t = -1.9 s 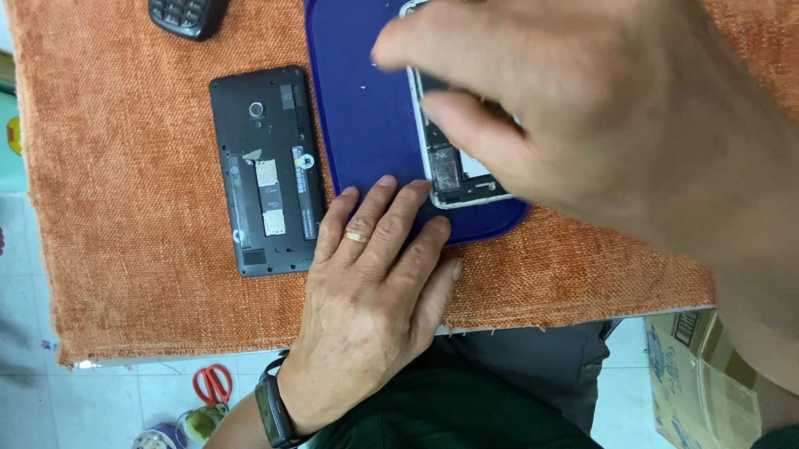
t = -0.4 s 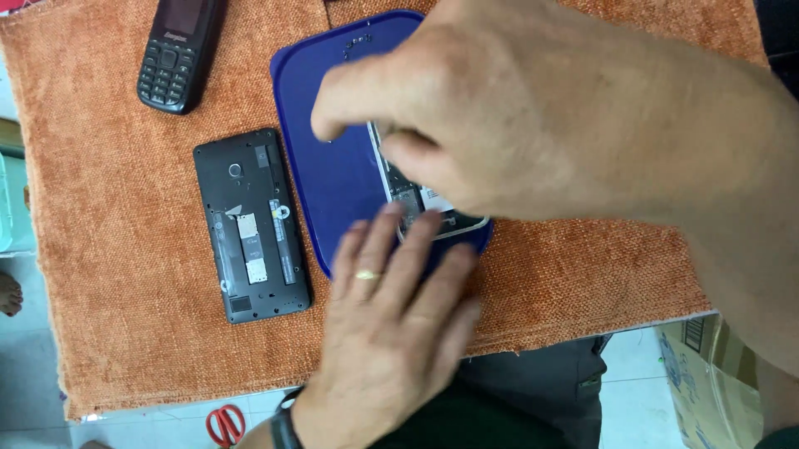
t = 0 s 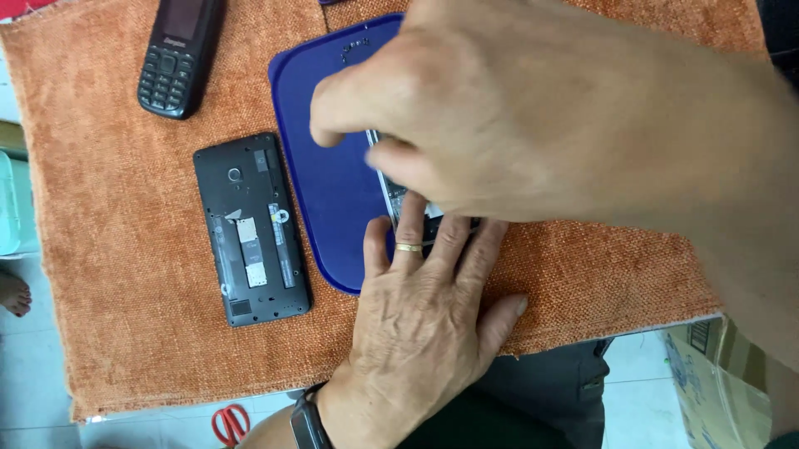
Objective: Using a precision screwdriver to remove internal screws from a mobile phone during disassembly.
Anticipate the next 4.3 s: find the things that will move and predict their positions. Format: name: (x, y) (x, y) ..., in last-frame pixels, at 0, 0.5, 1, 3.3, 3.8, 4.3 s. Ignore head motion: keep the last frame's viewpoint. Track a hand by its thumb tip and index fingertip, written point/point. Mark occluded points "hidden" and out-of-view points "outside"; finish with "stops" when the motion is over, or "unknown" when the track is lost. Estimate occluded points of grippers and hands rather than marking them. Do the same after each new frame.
left hand: (522, 301)/(499, 210) (481, 322)/(462, 269) (453, 321)/(432, 269) (449, 313)/(432, 282) stops
right hand: (372, 112)/(395, 139) (369, 135)/(321, 157) (360, 128)/(293, 125) (373, 133)/(340, 138) (367, 131)/(358, 128) (369, 153)/(367, 146)

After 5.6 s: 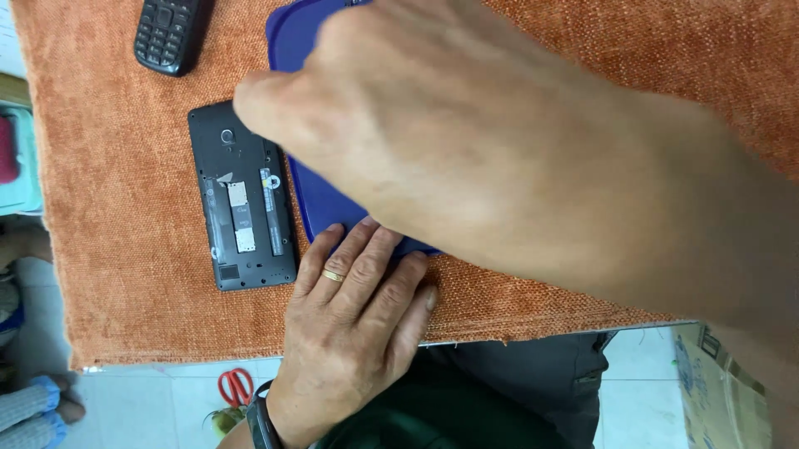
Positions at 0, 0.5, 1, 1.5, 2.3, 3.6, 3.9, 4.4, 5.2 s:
gold precision screwdriver: hidden hidden (390, 113) (401, 92) (404, 93) (393, 19) (397, 13) (447, 21) (438, 28)
tiny silver screw: (328, 85) (328, 85) (328, 85) (328, 85) (328, 85) (328, 85) (333, 82) (384, 112) (382, 112)
left hand: (437, 287)/(424, 259) (435, 283)/(424, 255) (440, 287)/(421, 253) (438, 289)/(415, 256) (432, 295)/(404, 264) (434, 303)/(411, 269) stops
right hand: (328, 132)/(342, 112) (353, 73)/(347, 79) (361, 70)/(349, 80) (363, 86)/(313, 67) (385, 114)/(326, 52) (367, 11)/outside outside outside outside

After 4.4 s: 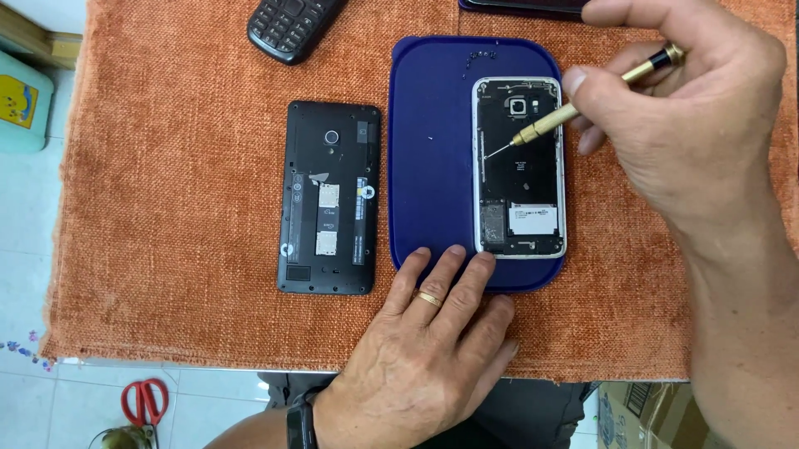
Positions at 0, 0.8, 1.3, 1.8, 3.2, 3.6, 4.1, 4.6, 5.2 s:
right hand: (569, 64)/(580, 11) (554, 73)/(566, 23) (552, 72)/(565, 27) (551, 75)/(563, 27) (570, 91)/(572, 31) (568, 90)/(572, 28) (563, 96)/(571, 31) (558, 101)/(569, 30) (561, 102)/(575, 25)

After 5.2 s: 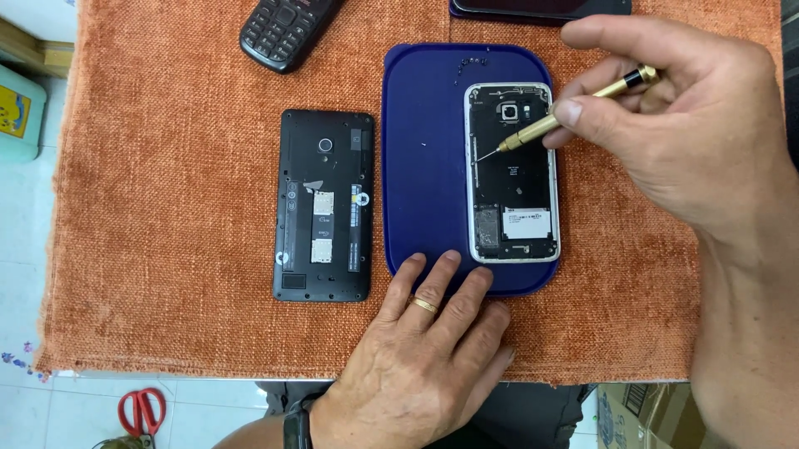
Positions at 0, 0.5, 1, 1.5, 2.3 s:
right hand: (551, 106)/(563, 30) (566, 109)/(573, 26) (553, 110)/(562, 36) (538, 130)/(545, 49) (545, 119)/(554, 42)

